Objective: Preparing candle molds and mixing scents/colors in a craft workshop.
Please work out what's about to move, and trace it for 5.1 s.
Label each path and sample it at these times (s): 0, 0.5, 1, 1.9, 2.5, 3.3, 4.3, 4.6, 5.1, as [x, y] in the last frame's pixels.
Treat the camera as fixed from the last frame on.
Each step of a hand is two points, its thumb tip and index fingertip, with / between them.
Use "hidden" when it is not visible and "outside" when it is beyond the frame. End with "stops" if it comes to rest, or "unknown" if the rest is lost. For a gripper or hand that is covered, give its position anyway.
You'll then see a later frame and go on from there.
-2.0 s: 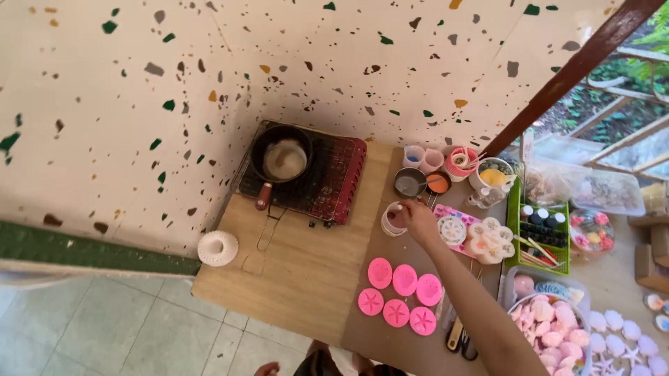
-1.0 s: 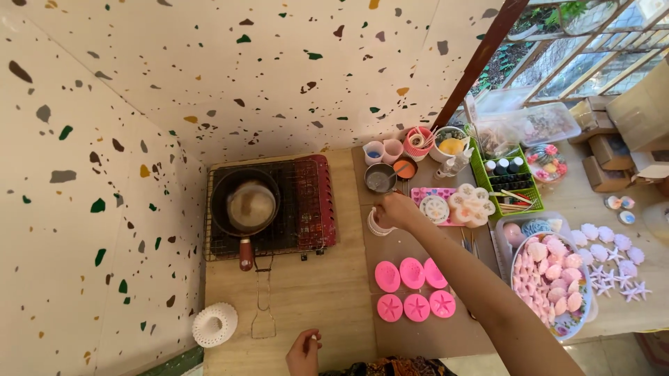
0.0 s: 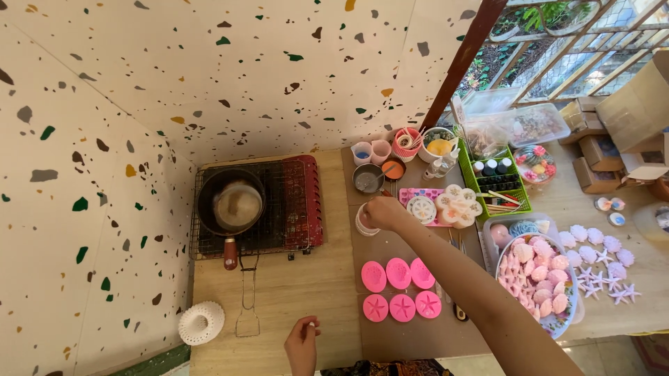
small purple dye bottle: hidden hidden hidden hidden hidden hidden [406, 239] [390, 252] [374, 253]
black bottle cap: hidden hidden hidden hidden hidden hidden [423, 235] [406, 246] [394, 250]
left hand: [314, 320]/[317, 313] [379, 259]/[378, 236] [357, 251]/[368, 232] [365, 250]/[368, 230] [376, 257]/[367, 245] [340, 258]/[336, 252] [389, 270]/[370, 245] [397, 271]/[385, 241] [373, 258]/[371, 246]
right hand: [365, 213]/[370, 213] [364, 210]/[367, 210] [364, 210]/[369, 210] [363, 210]/[367, 209] [368, 206]/[372, 202] [476, 173]/[486, 174] [432, 232]/[431, 238] [413, 238]/[413, 251] [402, 259]/[399, 242]

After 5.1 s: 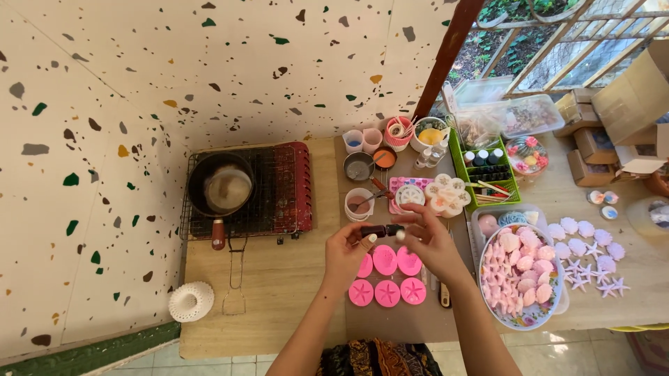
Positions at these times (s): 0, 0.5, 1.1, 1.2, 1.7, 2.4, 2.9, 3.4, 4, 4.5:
small purple dye bottle: [374, 232] [373, 224] [349, 199] [349, 199] [348, 200] [349, 201] [349, 199] [348, 198] [347, 199] [341, 205]
black bottle cap: [394, 230] [396, 220] [436, 226] [441, 228] [435, 231] [434, 232] [432, 233] [419, 230] [409, 232] hidden
left hand: [373, 237]/[372, 226] [361, 225]/[366, 224] [355, 199]/[347, 197] [355, 199]/[347, 198] [355, 199]/[346, 198] [355, 200]/[346, 198] [355, 199]/[347, 197] [355, 198]/[346, 197] [354, 197]/[345, 197] [334, 203]/[336, 207]
right hand: [402, 238]/[399, 222] [395, 227]/[394, 213] [435, 230]/[438, 218] [438, 232]/[441, 221] [434, 234]/[437, 225] [433, 234]/[436, 226] [431, 235]/[435, 226] [420, 232]/[422, 223] [410, 235]/[413, 226] [370, 197]/[371, 193]

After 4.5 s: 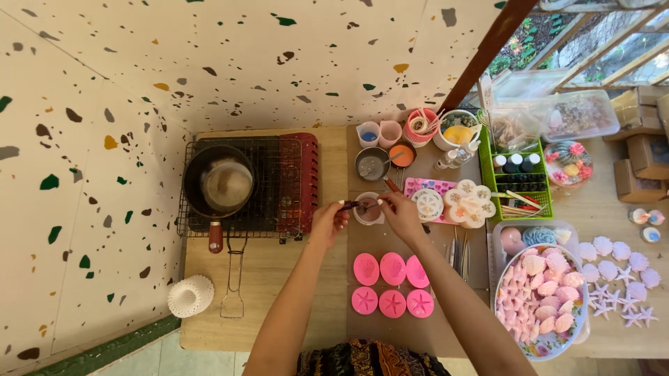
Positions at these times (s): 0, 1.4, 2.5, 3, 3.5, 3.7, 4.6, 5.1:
small metal stirring spoon: [373, 205] [364, 206] [387, 218] [386, 218] [386, 218] [385, 218] [372, 210] [363, 205]
small purple dye bottle: [348, 206] [343, 209] [350, 201] [350, 202] [349, 203] [349, 203] [344, 205] [332, 210]
left hand: [341, 203]/[343, 207] [334, 207]/[336, 212] [359, 202]/[350, 203] [356, 202]/[347, 203] [357, 202]/[348, 202] [356, 201]/[347, 202] [337, 202]/[338, 207] [325, 207]/[330, 213]
right hand: [382, 202]/[383, 195] [369, 210]/[367, 206] [401, 240]/[397, 230] [402, 240]/[398, 229] [402, 241]/[398, 229] [402, 241]/[398, 229] [374, 214]/[373, 210] [366, 207]/[364, 203]

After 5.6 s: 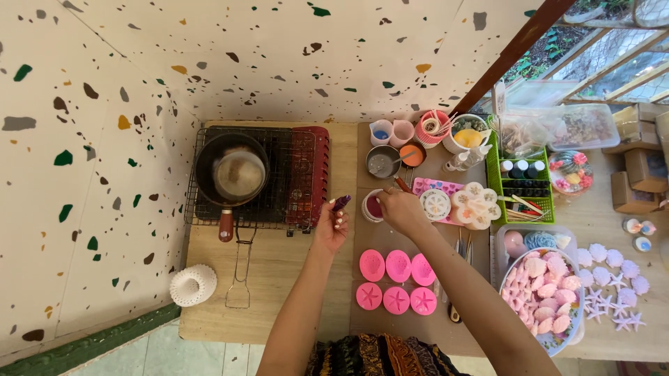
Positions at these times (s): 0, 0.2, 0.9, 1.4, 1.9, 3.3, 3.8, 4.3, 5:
small metal stirring spoon: [378, 201] [377, 201] [382, 203] [406, 200] [410, 203] [388, 200] [382, 198] [386, 198] [412, 205]
small purple dye bottle: [340, 204] [341, 203] [353, 195] [366, 193] [365, 191] [346, 215] [348, 215] [345, 206] [370, 194]
left hand: [333, 199]/[339, 205] [333, 199]/[340, 205] [346, 191]/[352, 196] [374, 192]/[368, 195] [372, 192]/[367, 193] [338, 210]/[345, 216] [339, 211]/[350, 217] [337, 202]/[348, 208] [379, 194]/[371, 196]
right hand: [379, 202]/[378, 198] [379, 203]/[377, 199] [387, 205]/[386, 201] [414, 216]/[413, 206] [418, 219]/[417, 210] [390, 205]/[389, 200] [384, 201]/[382, 198] [389, 201]/[385, 198] [424, 222]/[422, 212]

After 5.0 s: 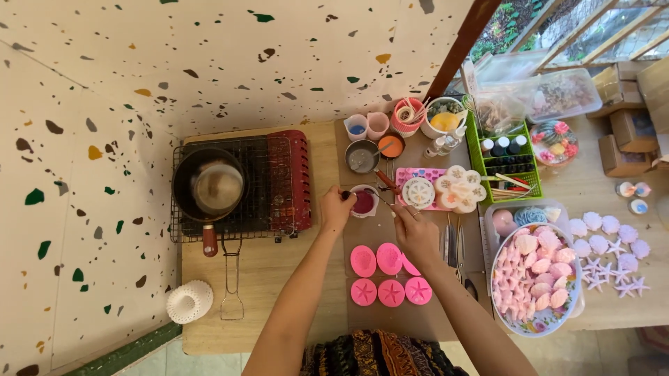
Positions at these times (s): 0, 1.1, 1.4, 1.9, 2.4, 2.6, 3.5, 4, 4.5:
small metal stirring spoon: [383, 201] [383, 204] [369, 209] [365, 200] [366, 198] [369, 196] [373, 197] [375, 198] [377, 202]
small purple dye bottle: [346, 195] [345, 195] [337, 201] [320, 217] [332, 210] [339, 204] [338, 200] stops
left hand: [354, 194]/[348, 196] [352, 195]/[347, 197] [331, 199]/[335, 203] [313, 214]/[322, 216] [325, 206]/[331, 211] [331, 201]/[336, 206] [347, 198]/[343, 201] [341, 192]/[338, 196] [343, 195]/[341, 198]
right hand: [397, 217]/[393, 207] [396, 217]/[393, 208] [374, 211]/[372, 205] [366, 200]/[366, 197] [367, 200]/[368, 198] [371, 200]/[369, 195] [388, 221]/[385, 207] [391, 216]/[390, 207] [395, 223]/[393, 211]

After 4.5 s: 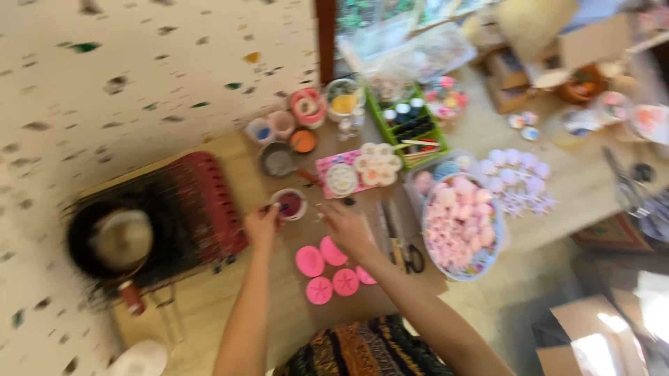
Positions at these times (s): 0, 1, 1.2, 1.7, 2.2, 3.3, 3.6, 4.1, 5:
small metal stirring spoon: [306, 202] [310, 210] [297, 211] [288, 206] [287, 208] [314, 196] stops
small purple dye bottle: [272, 209] [288, 206] [272, 218] [258, 256] [258, 260] [280, 290] [302, 268] [334, 260] [341, 260]
black bottle cap: [348, 202] [348, 202] [348, 202] hidden hidden [357, 196] [353, 200] [354, 263] [365, 251]
left hand: [275, 204]/[274, 208] [279, 204]/[281, 209] [264, 219]/[271, 222] [248, 255]/[259, 259] [248, 259]/[261, 261] [270, 288]/[284, 290] [291, 268]/[303, 270] [319, 260]/[323, 268] [340, 266]/[340, 255]
right hand: [325, 219]/[319, 208] [323, 218]/[318, 209] [305, 217]/[300, 211] [289, 204]/[291, 203] [286, 206]/[289, 204] [357, 203]/[362, 194] [356, 209]/[362, 204] [365, 282]/[364, 268] [376, 292]/[363, 270]

